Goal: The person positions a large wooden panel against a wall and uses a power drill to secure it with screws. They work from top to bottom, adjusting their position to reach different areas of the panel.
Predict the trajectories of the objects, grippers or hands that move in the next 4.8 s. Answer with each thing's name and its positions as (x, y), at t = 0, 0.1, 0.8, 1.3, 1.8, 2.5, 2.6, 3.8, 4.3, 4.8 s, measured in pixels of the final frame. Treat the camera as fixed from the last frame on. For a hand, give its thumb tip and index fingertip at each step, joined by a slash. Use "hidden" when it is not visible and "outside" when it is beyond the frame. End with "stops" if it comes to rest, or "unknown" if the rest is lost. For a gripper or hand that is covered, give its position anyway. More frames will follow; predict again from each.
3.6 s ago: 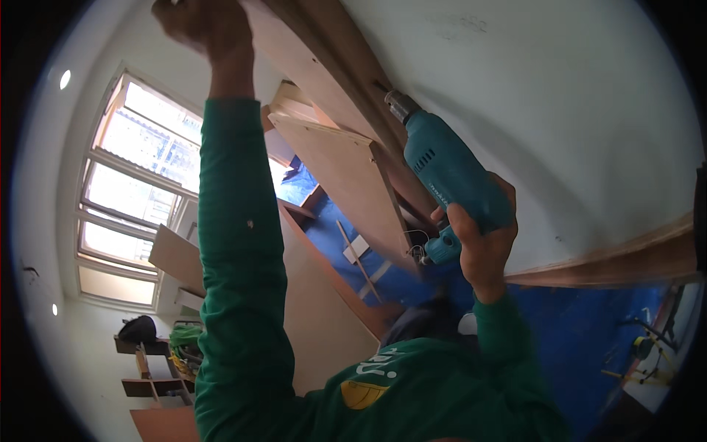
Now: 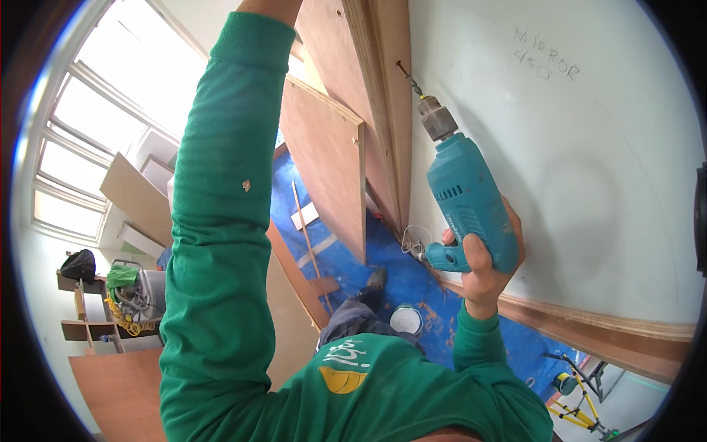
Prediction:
teal Makita power drill: (467, 199) (470, 201) (477, 198) (473, 203) (473, 206) (454, 244) (448, 301) (467, 413) (460, 369) (460, 336)
handful of dark screws: hidden hidden hidden hidden (382, 102) hidden hidden (354, 315) hidden hidden
right hand: (472, 239)/(487, 191) (474, 241)/(488, 191) (477, 234)/(495, 192) (472, 233)/(493, 192) (471, 236)/(493, 195) (445, 281)/(480, 240) (440, 328)/(472, 295) (465, 428)/(481, 409) (465, 389)/(470, 362) (469, 349)/(464, 326)

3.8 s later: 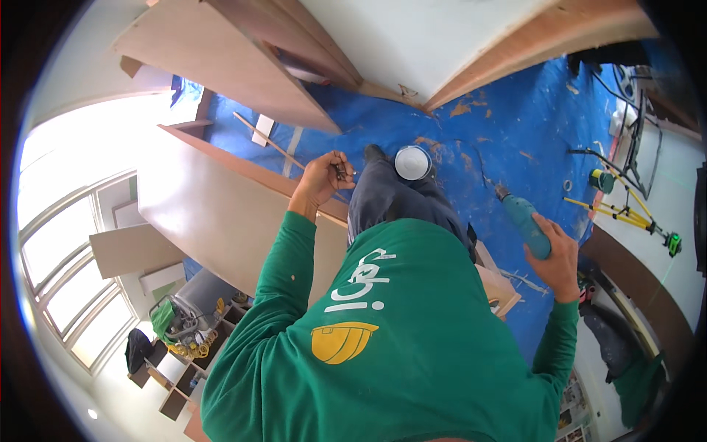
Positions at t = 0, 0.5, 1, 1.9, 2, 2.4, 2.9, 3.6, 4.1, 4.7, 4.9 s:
teal Makita power drill: (525, 222) (486, 164) (466, 132) (417, 129) (413, 129) (408, 110) (423, 113) (395, 97) stops
left hand: (337, 155)/(344, 156) (318, 158)/(325, 161) (419, 205)/(413, 213) (391, 234)/(394, 240) (391, 234)/(393, 242) (420, 230)/(418, 245) (406, 133)/(406, 135) (412, 145)/(408, 145) (406, 138)/(403, 138) (382, 93)/(391, 102) (383, 90)/(388, 102)
right hand: (533, 244)/(538, 211) (506, 188)/(493, 149) (485, 143)/(463, 117) (435, 143)/(419, 116) (429, 138)/(410, 114) (423, 120)/(410, 99) (431, 120)/(427, 104) (403, 108)/(400, 89) (397, 107)/(402, 95) (395, 101)/(396, 98) (394, 99)/(392, 100)

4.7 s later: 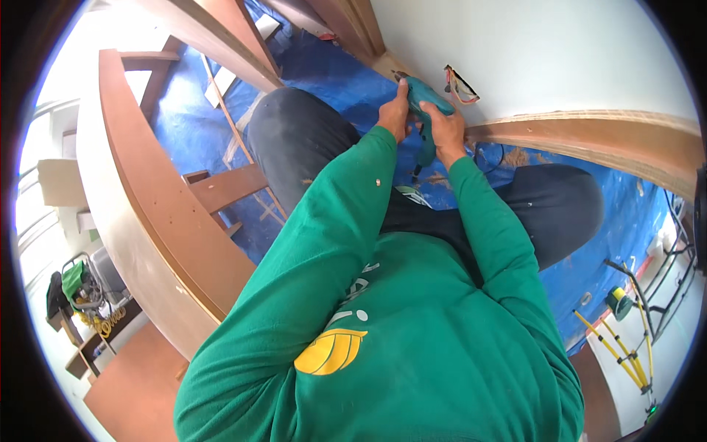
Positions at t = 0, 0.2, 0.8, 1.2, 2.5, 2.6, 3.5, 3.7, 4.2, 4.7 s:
teal Makita power drill: (424, 102) (418, 99) (406, 78) (405, 73) (406, 72) (407, 75) (405, 73) (405, 74) (408, 83) (409, 85)
left hand: (406, 81)/(414, 103) (409, 77)/(409, 101) (401, 66)/(401, 89) (399, 59)/(402, 83) (397, 61)/(404, 81) (402, 60)/(404, 80) (405, 60)/(405, 78) (404, 62)/(408, 81) (409, 65)/(402, 85) (407, 63)/(402, 81)
right hand: (423, 103)/(428, 99) (423, 99)/(418, 100) (402, 75)/(407, 76) (402, 69)/(408, 69) (399, 75)/(414, 69) (404, 76)/(414, 71) (398, 78)/(410, 71) (398, 80)/(411, 70) (412, 79)/(409, 81) (416, 77)/(408, 81)

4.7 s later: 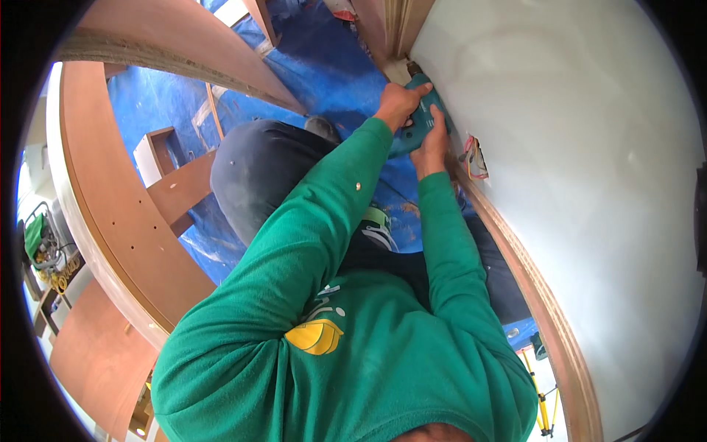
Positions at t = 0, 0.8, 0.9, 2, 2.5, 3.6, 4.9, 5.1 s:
teal Makita power drill: (422, 110) (424, 113) (423, 116) (425, 94) (421, 115) (423, 105) stops
left hand: (430, 85)/(415, 99) (433, 95)/(415, 108) (433, 95)/(415, 108) (424, 72)/(424, 92) (426, 94)/(415, 112) (423, 4)/outside outside/(387, 1) (424, 2)/(384, 1)
right hand: (434, 107)/(423, 104) (439, 112)/(419, 107) (438, 111)/(418, 107) (415, 100)/(430, 95) (417, 118)/(422, 114) (423, 107)/(423, 106) stops

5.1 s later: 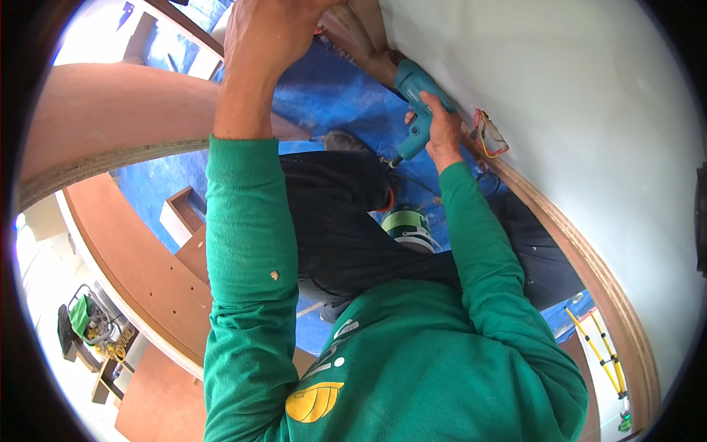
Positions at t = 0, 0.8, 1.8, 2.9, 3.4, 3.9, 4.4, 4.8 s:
teal Makita power drill: (420, 92) (419, 96) (418, 96) (421, 98) (418, 96) (419, 105) (553, 218) hidden
left hand: outside/(322, 3) outside/(322, 10) outside/(298, 29) outside/(301, 20) outside/(307, 18) outside/(319, 12) (391, 8)/(411, 58) unknown
right hand: (424, 94)/(423, 93) (434, 90)/(416, 93) (429, 92)/(415, 96) (439, 94)/(416, 97) (435, 93)/(413, 97) (423, 101)/(417, 104) (523, 286)/(572, 194) unknown

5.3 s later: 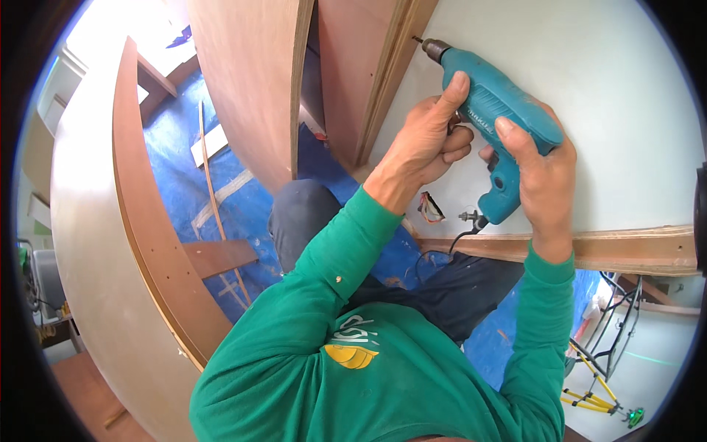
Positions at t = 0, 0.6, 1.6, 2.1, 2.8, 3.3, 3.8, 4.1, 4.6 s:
teal Makita power drill: (498, 114) (506, 84) (519, 96) (515, 88) (515, 93) (522, 104) (527, 112) (528, 154) (439, 227)
handful of dark screws: (454, 122) hidden hidden hidden hidden hidden (405, 72) (401, 63) (342, 106)
left hand: (453, 69)/(475, 106) (456, 47)/(499, 96) (469, 45)/(506, 80) (475, 43)/(513, 79) (482, 53)/(515, 92) (465, 58)/(496, 91) (411, 36)/(421, 43) (413, 30)/(426, 38) (362, 84)/(375, 79)
right hand: (503, 120)/(505, 106) (524, 74)/(511, 94) (546, 84)/(516, 112) (544, 75)/(517, 96) (543, 84)/(523, 101) (541, 101)/(517, 114) (548, 117)/(529, 118) (555, 180)/(533, 164) (448, 229)/(439, 225)

